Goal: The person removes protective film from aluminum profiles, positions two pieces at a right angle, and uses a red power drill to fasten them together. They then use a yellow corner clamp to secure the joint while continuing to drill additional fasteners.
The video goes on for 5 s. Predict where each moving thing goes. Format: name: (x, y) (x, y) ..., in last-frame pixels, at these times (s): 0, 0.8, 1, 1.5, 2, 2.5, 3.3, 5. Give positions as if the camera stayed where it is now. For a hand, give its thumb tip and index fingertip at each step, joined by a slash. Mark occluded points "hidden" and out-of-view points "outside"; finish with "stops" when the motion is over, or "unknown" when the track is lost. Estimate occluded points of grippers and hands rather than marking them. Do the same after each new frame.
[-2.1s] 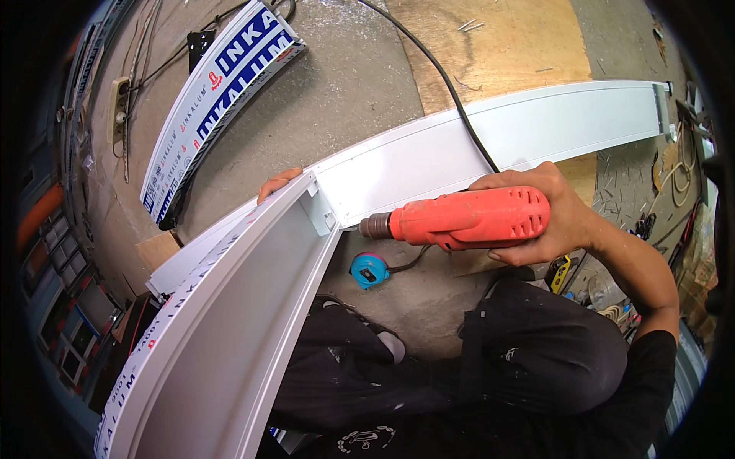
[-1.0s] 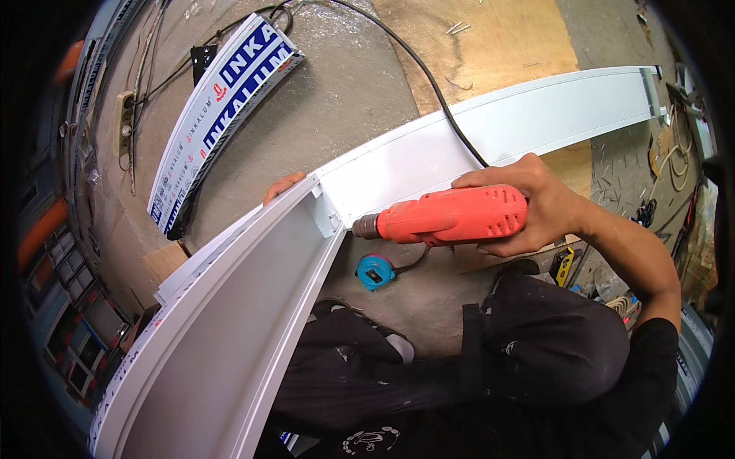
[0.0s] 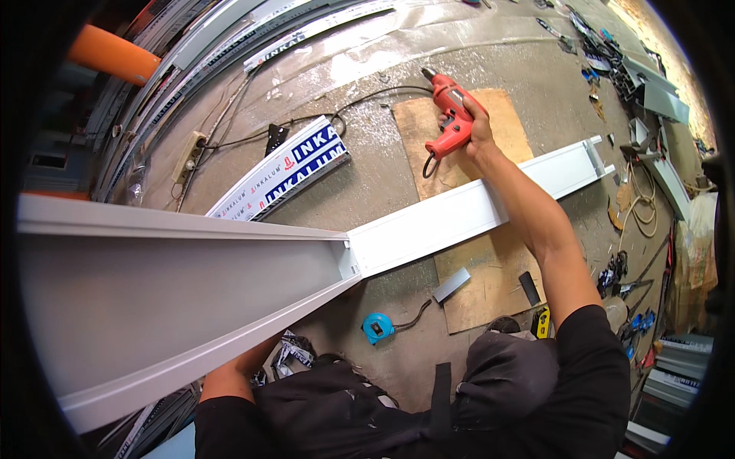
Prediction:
red power drill: (452, 111) (442, 125) stops
short aluminum channel with printed film: (184, 293) (154, 181) (161, 186) (107, 247) (122, 273) (140, 265) (342, 174) (142, 281)
long white aluminum profile: (396, 235) (370, 236) (386, 226) (369, 251) (367, 248) (383, 259) (407, 261) (407, 261)
left hand: (354, 272)/(353, 255) (300, 278)/(282, 246) (273, 280)/(252, 232) (111, 272)/(101, 229) (75, 286)/(87, 243) (87, 267)/(101, 232) (159, 192)/(243, 160) (370, 274)/(383, 274)
right hand: (464, 96)/(449, 101) (401, 249)/(395, 212) (387, 244)/(390, 214) (401, 260)/(382, 209) (397, 241)/(380, 236) (413, 278)/(387, 278) (395, 231)/(393, 184) outside/(310, 310)

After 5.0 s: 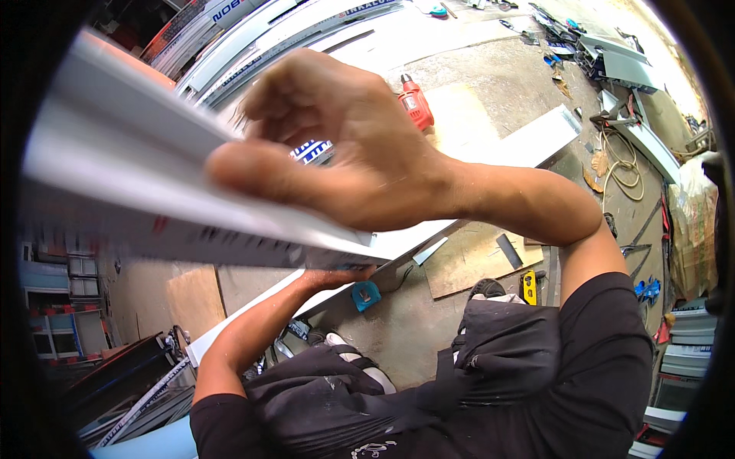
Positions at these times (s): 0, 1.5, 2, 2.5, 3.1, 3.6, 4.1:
red power drill: (416, 107) (456, 91) (481, 117) (459, 199) (460, 205) (460, 207) (465, 219)
short aluminum channel with printed film: (172, 189) (230, 328) (257, 342) (285, 346) (288, 343) (288, 341) (294, 334)
left hand: (353, 236)/(367, 240) (339, 231)/(362, 240) (355, 243)/(365, 242) (361, 257)/(358, 249) (359, 257)/(364, 255) (356, 258)/(359, 251) (339, 257)/(355, 251)
right hand: (243, 174)/(270, 128) (475, 84)/(463, 77) (530, 126)/(497, 125) (484, 205)/(473, 195) (484, 211)/(472, 203) (483, 214)/(472, 204) (488, 233)/(475, 214)

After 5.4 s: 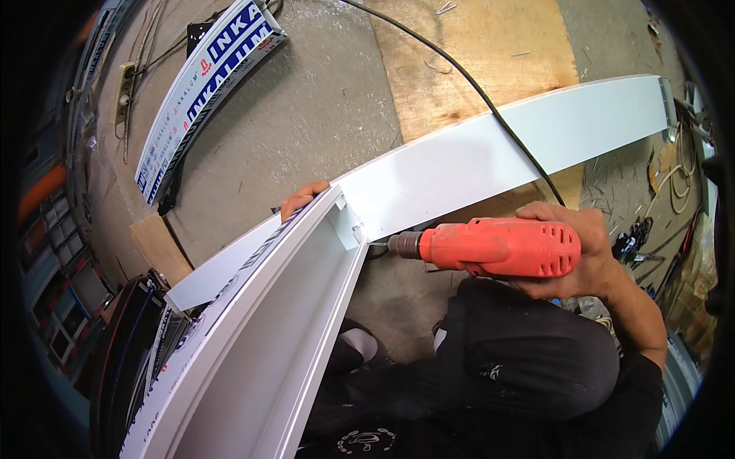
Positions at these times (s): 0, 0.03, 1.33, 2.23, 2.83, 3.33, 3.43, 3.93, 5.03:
red power drill: (496, 247) (496, 248) (490, 266) (488, 262) (482, 258) (506, 160) (495, 152) (479, 150) (463, 143)
short aluminum channel with printed film: (260, 333) (259, 333) (258, 334) (250, 335) (240, 335) (238, 337) (241, 337) (253, 335) (265, 331)
left hand: (314, 211)/(322, 201) (314, 212)/(322, 202) (315, 211)/(318, 202) (296, 201)/(321, 189) (301, 196)/(325, 195) (316, 210)/(313, 204) (318, 216)/(313, 207) (320, 217)/(313, 207) (322, 214)/(307, 209)
right hand: (519, 280)/(523, 218) (518, 281)/(523, 220) (519, 284)/(520, 230) (519, 280)/(515, 228) (515, 289)/(511, 226) (534, 196)/(526, 152) (525, 183)/(514, 144) (507, 175)/(494, 143) (496, 177)/(484, 131)

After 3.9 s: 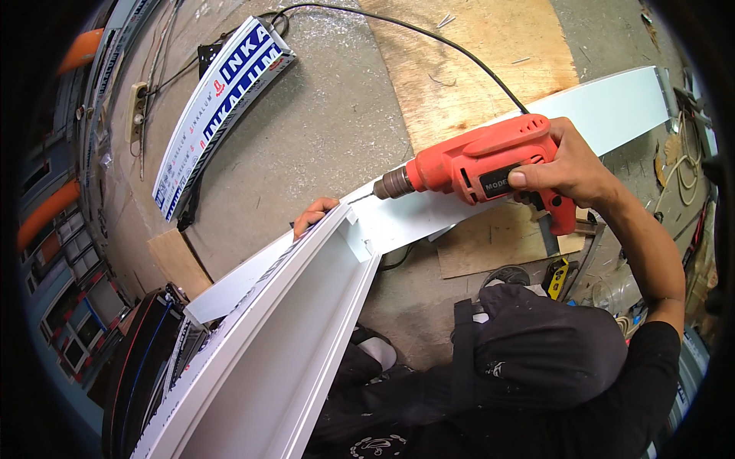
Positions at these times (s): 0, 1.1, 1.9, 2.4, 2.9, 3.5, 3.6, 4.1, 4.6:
red power drill: (485, 158) (464, 149) (461, 169) (463, 173) (460, 172) (456, 171) (457, 171) (450, 168) (439, 163)
right hand: (512, 181)/(499, 150) (502, 184)/(489, 139) (497, 208)/(491, 152) (493, 209)/(490, 162) (490, 209)/(487, 164) (488, 210)/(486, 156) (488, 208)/(486, 156) (484, 208)/(483, 151) (486, 206)/(471, 126)

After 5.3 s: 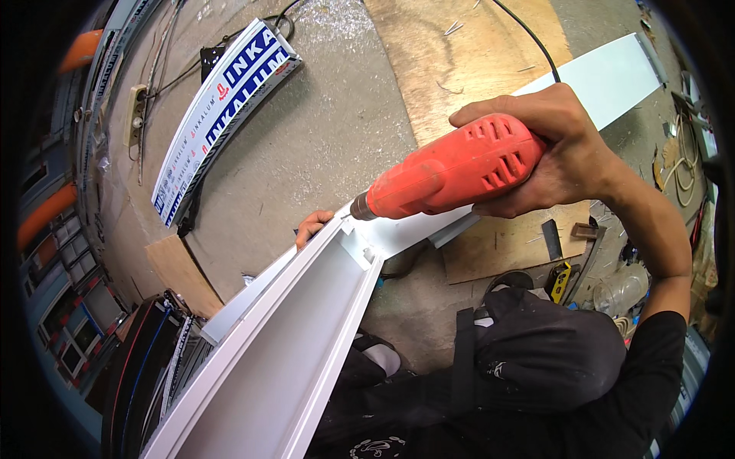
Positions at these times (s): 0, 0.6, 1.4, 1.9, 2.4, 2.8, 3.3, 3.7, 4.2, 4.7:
red power drill: (450, 170) (434, 180) outside (409, 15) stops
short aluminum channel with printed film: (276, 350) (271, 372) (183, 402) (155, 370) hidden hidden hidden hidden hidden hidden
long white aluminum profile: (400, 233) (400, 233) (400, 233) (379, 242) (363, 273) (346, 306) (290, 268) (317, 253) (539, 431) (539, 431)
left hand: (335, 196)/(327, 203) (352, 220)/(336, 216) (378, 235)/(365, 218) (385, 266)/(379, 229) (211, 338)/(176, 319) (140, 365)/(122, 337) (102, 381)/(95, 341) (96, 401)/(94, 366) (164, 452)/(190, 437) outside/(101, 419)
right hand: (490, 196)/(467, 136) (471, 205)/(443, 148) outside (412, 188)/(395, 126) (418, 222)/(419, 167) (423, 217)/(425, 176) (411, 181)/(404, 173) (418, 205)/(416, 198) (345, 224)/(215, 225) (259, 319)/(163, 247)

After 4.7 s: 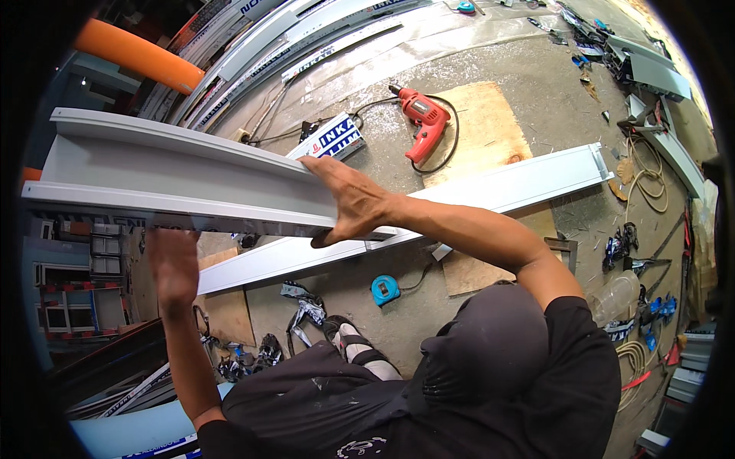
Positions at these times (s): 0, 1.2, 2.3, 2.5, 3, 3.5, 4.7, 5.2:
short aluminum channel with printed film: (195, 184) (280, 205) (282, 199) stops
yellow hand rivet gun: hidden (548, 314) (550, 306) (564, 302) (476, 224) (468, 258) (463, 254) (460, 259)
left hand: (162, 304)/(158, 220) (255, 241)/(251, 224) (319, 328)/(332, 294) (366, 314)/(377, 280) (427, 280)/(423, 277) (427, 296)/(420, 288) (426, 292)/(420, 277) (424, 297)/(418, 281)
right hand: (318, 240)/(302, 161) (506, 260)/(522, 247) (540, 331)/(559, 310) (553, 312)/(555, 293) (496, 260)/(496, 232) (594, 245)/(596, 246) (523, 227)/(525, 221) (519, 232)/(519, 227)

